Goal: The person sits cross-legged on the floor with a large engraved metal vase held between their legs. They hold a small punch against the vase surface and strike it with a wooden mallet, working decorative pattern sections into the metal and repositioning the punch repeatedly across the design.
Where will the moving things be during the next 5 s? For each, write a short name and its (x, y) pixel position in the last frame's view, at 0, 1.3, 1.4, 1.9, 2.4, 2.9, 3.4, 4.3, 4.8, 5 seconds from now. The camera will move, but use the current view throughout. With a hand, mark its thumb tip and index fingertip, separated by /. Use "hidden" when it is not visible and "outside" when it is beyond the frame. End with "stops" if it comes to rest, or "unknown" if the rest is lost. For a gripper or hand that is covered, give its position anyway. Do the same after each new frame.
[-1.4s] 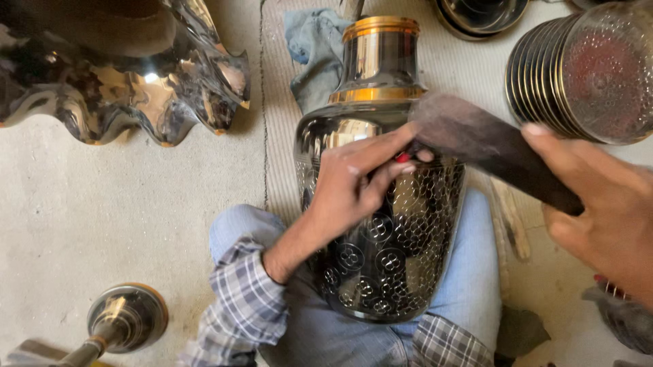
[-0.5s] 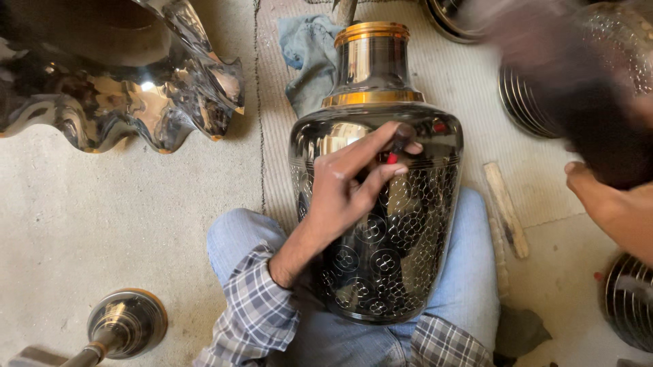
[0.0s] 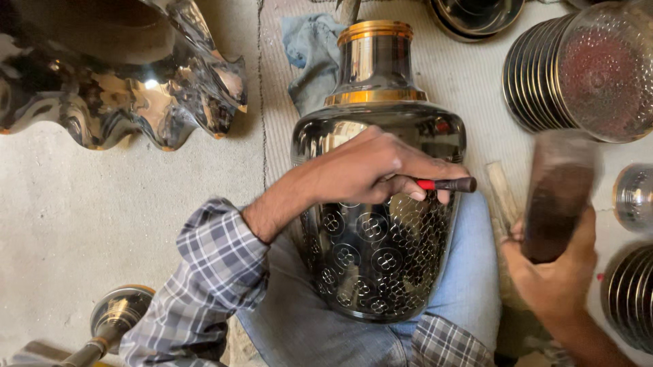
dark flat wooden mallet: (558, 199) (437, 132) (436, 103) (538, 125) (504, 185) (450, 119) (443, 142) (550, 184) (468, 141) (451, 127)
small metal punch with red band: (437, 185) (359, 170) (361, 162) (415, 172) (418, 189) (367, 171) (363, 181) (426, 200) (377, 182) (359, 189)
left hand: (427, 192)/(469, 172) (374, 174)/(344, 136) (377, 170)/(350, 133) (408, 185)/(427, 154) (401, 191)/(438, 178) (375, 179)/(361, 141) (378, 183)/(362, 158) (402, 204)/(442, 190) (384, 191)/(374, 153) (373, 191)/(357, 160)
right hand: (506, 233)/(559, 185) (551, 144)/(451, 90) (546, 129)/(472, 67) (527, 207)/(573, 117) (525, 227)/(556, 178) (536, 163)/(478, 96) (548, 143)/(463, 98) (520, 237)/(548, 184) (534, 189)/(502, 121) (522, 151)/(491, 74)

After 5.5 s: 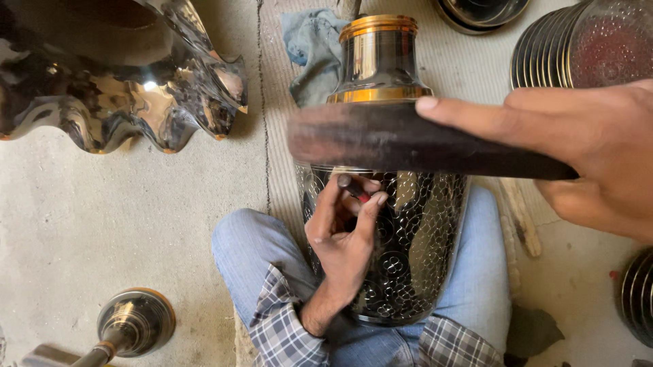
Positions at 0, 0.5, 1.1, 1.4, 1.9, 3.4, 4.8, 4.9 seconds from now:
dark flat wooden mallet: (428, 141) (487, 124) (510, 208) (549, 275) (552, 213) (488, 260) (492, 257) (491, 254)
small metal punch with red band: (359, 194) (387, 184) (431, 213) (440, 234) (402, 182) hidden hidden hidden
left hand: (377, 197)/(350, 167) (396, 193)/(382, 154) (410, 208)/(450, 203) (411, 226)/(472, 232) (397, 195)/(429, 167) (230, 316)/(219, 307) (241, 315)/(223, 311) (240, 316)/(221, 311)
right hand: (553, 159)/(447, 113) (549, 167)/(521, 105) (538, 254)/(550, 215) (522, 266)/(537, 250) (522, 241)/(579, 209) (469, 264)/(487, 248) (475, 259)/(486, 246) (475, 257)/(487, 245)

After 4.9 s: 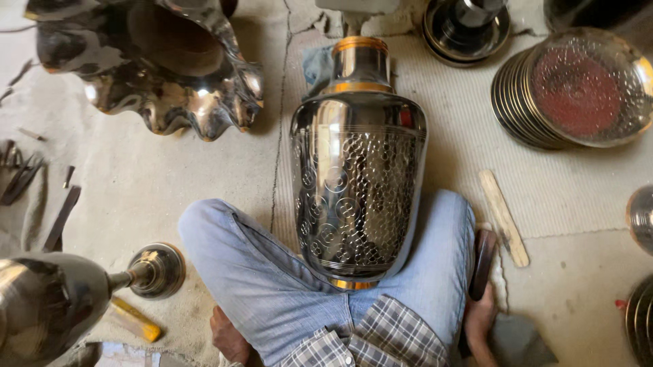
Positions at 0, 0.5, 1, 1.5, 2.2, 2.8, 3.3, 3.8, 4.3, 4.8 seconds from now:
dark flat wooden mallet: (482, 265) (485, 264) (535, 255) (519, 245) (554, 198) (566, 180) (520, 152) (451, 141) (412, 107) (406, 109)
small metal punch with red band: hidden hidden (213, 231) (335, 166) (380, 154) (392, 164) (394, 169) (374, 159) (353, 169) (337, 167)
left hand: (238, 288)/(224, 283) (224, 284)/(218, 281) (219, 229)/(213, 215) (346, 174)/(338, 151) (384, 174)/(389, 134) (386, 174)/(407, 143) (385, 179)/(405, 151) (377, 168)/(376, 131) (362, 172)/(343, 147) (351, 172)/(329, 153)
right hand: (465, 267)/(478, 257) (464, 264)/(481, 243) (498, 262)/(531, 248) (456, 261)/(462, 264) (489, 244)/(507, 233) (518, 215)/(574, 160) (519, 195)/(535, 131) (500, 169)/(471, 111) (476, 128)/(416, 92) (476, 117)/(412, 78)

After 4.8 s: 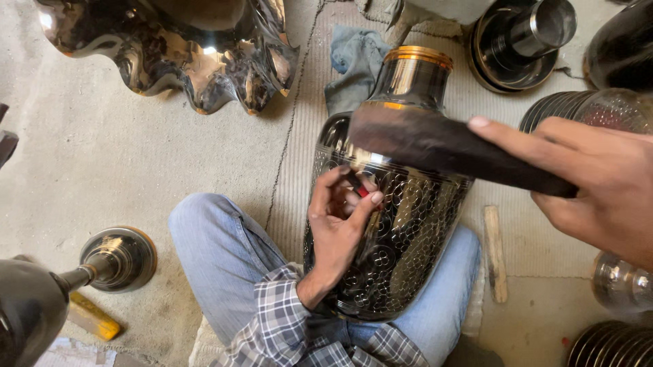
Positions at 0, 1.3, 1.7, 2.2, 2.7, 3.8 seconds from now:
dark flat wooden mallet: (459, 150) (495, 186) (500, 220) (564, 287) (542, 337) (546, 294)
small metal punch with red band: (360, 188) (412, 193) (424, 206) (436, 240) (434, 250) (422, 208)
left hand: (375, 196)/(355, 169) (410, 207)/(418, 172) (413, 211)/(440, 191) (418, 240)/(465, 238) (415, 253)/(463, 260) (410, 211)/(446, 193)
right hand: (533, 180)/(483, 122) (529, 231)/(523, 168) (530, 266)/(530, 208) (494, 283)/(551, 273) (527, 304)/(547, 303) (472, 308)/(494, 307)

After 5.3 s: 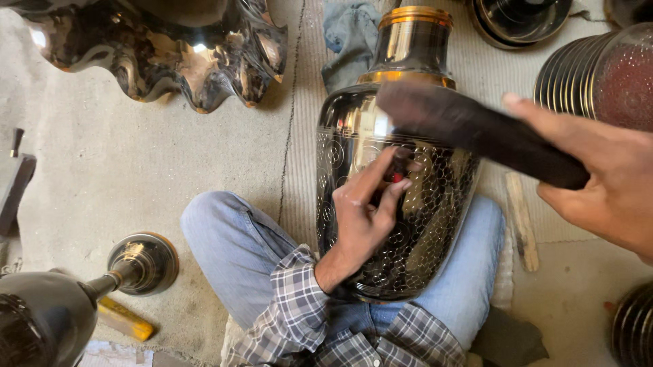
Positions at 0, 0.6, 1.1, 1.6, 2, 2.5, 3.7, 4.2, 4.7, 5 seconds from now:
dark flat wooden mallet: (483, 135) (498, 123) (539, 162) (519, 231) (514, 256) (564, 171) (452, 186) (537, 264) (539, 277) (610, 259)
small metal punch with red band: (398, 173) (402, 173) (428, 180) (446, 205) (447, 225) (430, 193) hidden (453, 221) (451, 233) (445, 219)
left hand: (403, 182)/(393, 146) (414, 184)/(401, 145) (420, 194)/(438, 162) (420, 204)/(468, 197) (417, 216)/(476, 225) (414, 200)/(444, 174) (378, 199)/(355, 184) (434, 220)/(480, 216) (433, 240)/(481, 236) (430, 223)/(466, 211)
right hand: (548, 176)/(513, 101) (571, 167)/(545, 106) (540, 230)/(573, 144) (518, 272)/(556, 231) (506, 274)/(531, 264) (531, 238)/(588, 159) (552, 208)/(480, 160) (503, 293)/(551, 257) (531, 299)/(588, 291) (536, 276)/(582, 244)

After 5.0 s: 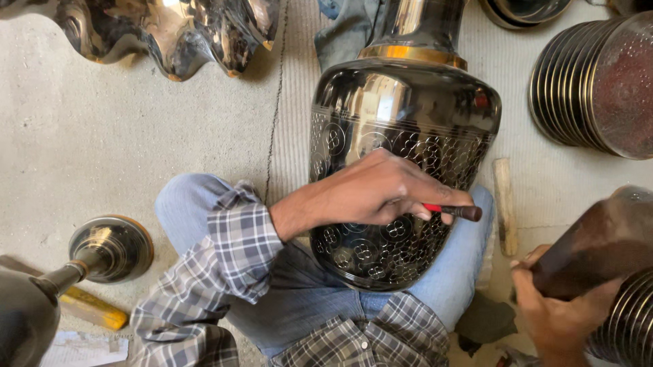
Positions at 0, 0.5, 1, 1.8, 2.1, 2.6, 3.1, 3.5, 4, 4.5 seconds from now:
dark flat wooden mallet: (592, 250) (482, 169) (436, 166) (448, 160) (481, 160) (602, 239) (536, 195) (476, 141) (429, 156) (388, 87)
small metal punch with red band: (442, 209) (401, 186) (373, 196) (383, 185) (384, 172) (435, 205) (416, 193) (374, 187) (378, 195) (358, 182)
left hand: (425, 212)/(464, 202) (400, 190)/(403, 161) (390, 198)/(367, 186) (393, 188)/(378, 170) (395, 181)/(387, 152) (422, 211)/(460, 198) (409, 193)/(433, 176) (384, 190)/(373, 164) (390, 194)/(372, 187) (378, 187)/(346, 167)
right hand: (518, 262)/(568, 235) (543, 216)/(520, 145) (544, 180)/(449, 151) (535, 170)/(455, 126) (555, 197)/(507, 138) (551, 263)/(567, 258) (546, 238)/(562, 192) (551, 174)/(523, 95) (536, 175)/(444, 130) (473, 141)/(404, 68)

